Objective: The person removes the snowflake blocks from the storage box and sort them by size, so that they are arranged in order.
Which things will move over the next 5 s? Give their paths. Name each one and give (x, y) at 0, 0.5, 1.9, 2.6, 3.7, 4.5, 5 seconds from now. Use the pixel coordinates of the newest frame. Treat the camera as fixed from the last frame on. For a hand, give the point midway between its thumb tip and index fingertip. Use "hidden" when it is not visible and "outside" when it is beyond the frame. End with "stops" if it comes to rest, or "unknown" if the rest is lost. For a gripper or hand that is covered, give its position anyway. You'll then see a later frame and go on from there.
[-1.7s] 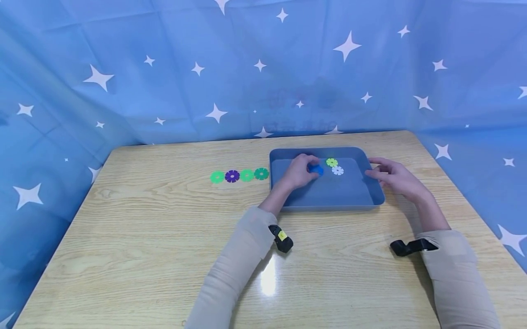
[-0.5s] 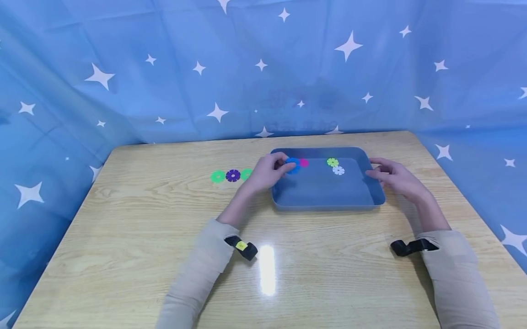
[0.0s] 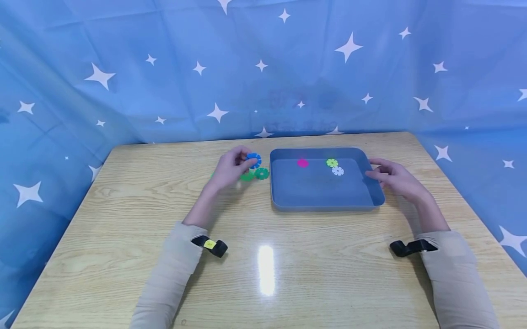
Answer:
blue snowflake block: (254, 161) (211, 168) (203, 178) hidden (203, 179) stops
left hand: (261, 159) (218, 166) (206, 176) (226, 168) (297, 169) (318, 164) (318, 169)

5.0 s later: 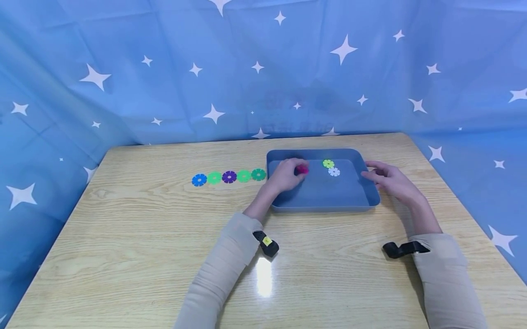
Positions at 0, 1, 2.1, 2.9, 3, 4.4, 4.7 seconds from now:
pink snowflake block: (302, 169) (305, 179) (267, 164) (198, 174) (190, 174) (186, 181) (186, 181)
left hand: (314, 170) (314, 177) (275, 160) (204, 169) (196, 170) (191, 170) (202, 166)

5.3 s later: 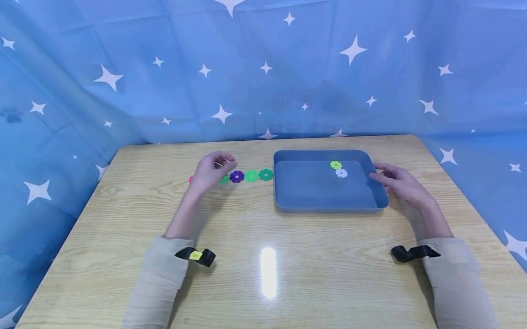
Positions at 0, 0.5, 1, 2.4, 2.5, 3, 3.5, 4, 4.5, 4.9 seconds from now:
white snowflake block: (342, 173) (342, 173) (342, 173) (341, 175) (341, 178) (336, 180) (338, 180) (323, 171) (296, 163) (262, 160)
left hand: (241, 163) (270, 160) (306, 170) (351, 175) (350, 176) (348, 182) (349, 178) (333, 169) (304, 159) (270, 156)

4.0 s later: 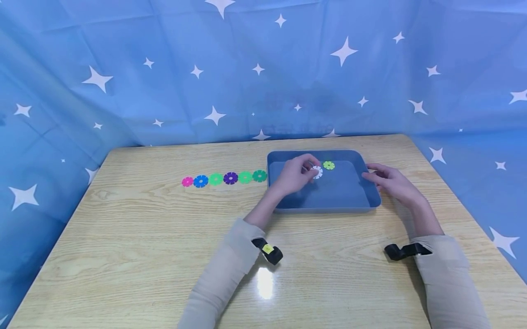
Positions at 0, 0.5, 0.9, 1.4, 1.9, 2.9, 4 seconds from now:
white snowflake block: (316, 172) (289, 164) (255, 161) (215, 166) (181, 173) (175, 183) (175, 183)
left hand: (326, 169) (297, 160) (263, 157) (222, 162) (186, 170) (179, 180) (229, 170)

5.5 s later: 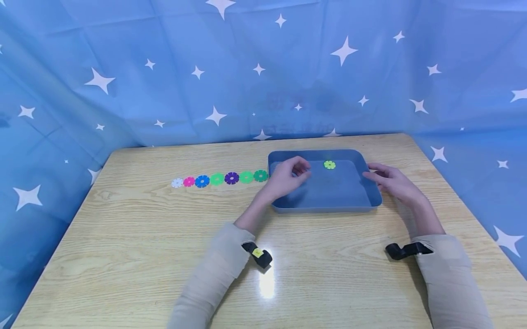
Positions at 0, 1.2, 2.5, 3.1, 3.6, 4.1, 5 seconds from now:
yellow snowflake block: (329, 164) (329, 172) (327, 179) (317, 173) (290, 166) (257, 163) (182, 172)
left hand: (317, 171) (339, 169) (337, 180) (326, 170) (298, 163) (265, 159) (189, 169)

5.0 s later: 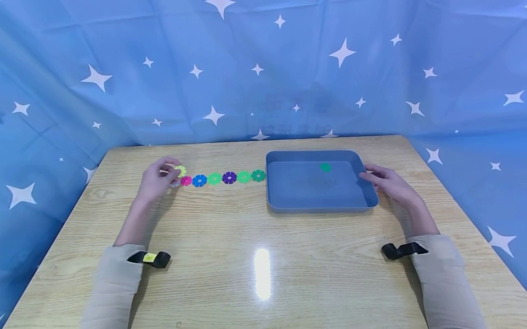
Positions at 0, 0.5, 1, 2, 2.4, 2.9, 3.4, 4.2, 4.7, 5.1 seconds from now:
yellow snowflake block: (179, 171) (158, 181) (163, 183) stops
left hand: (186, 168) (163, 178) (167, 181) (194, 166) (229, 166) (270, 167) (302, 171) (327, 170) (333, 165) (332, 172)

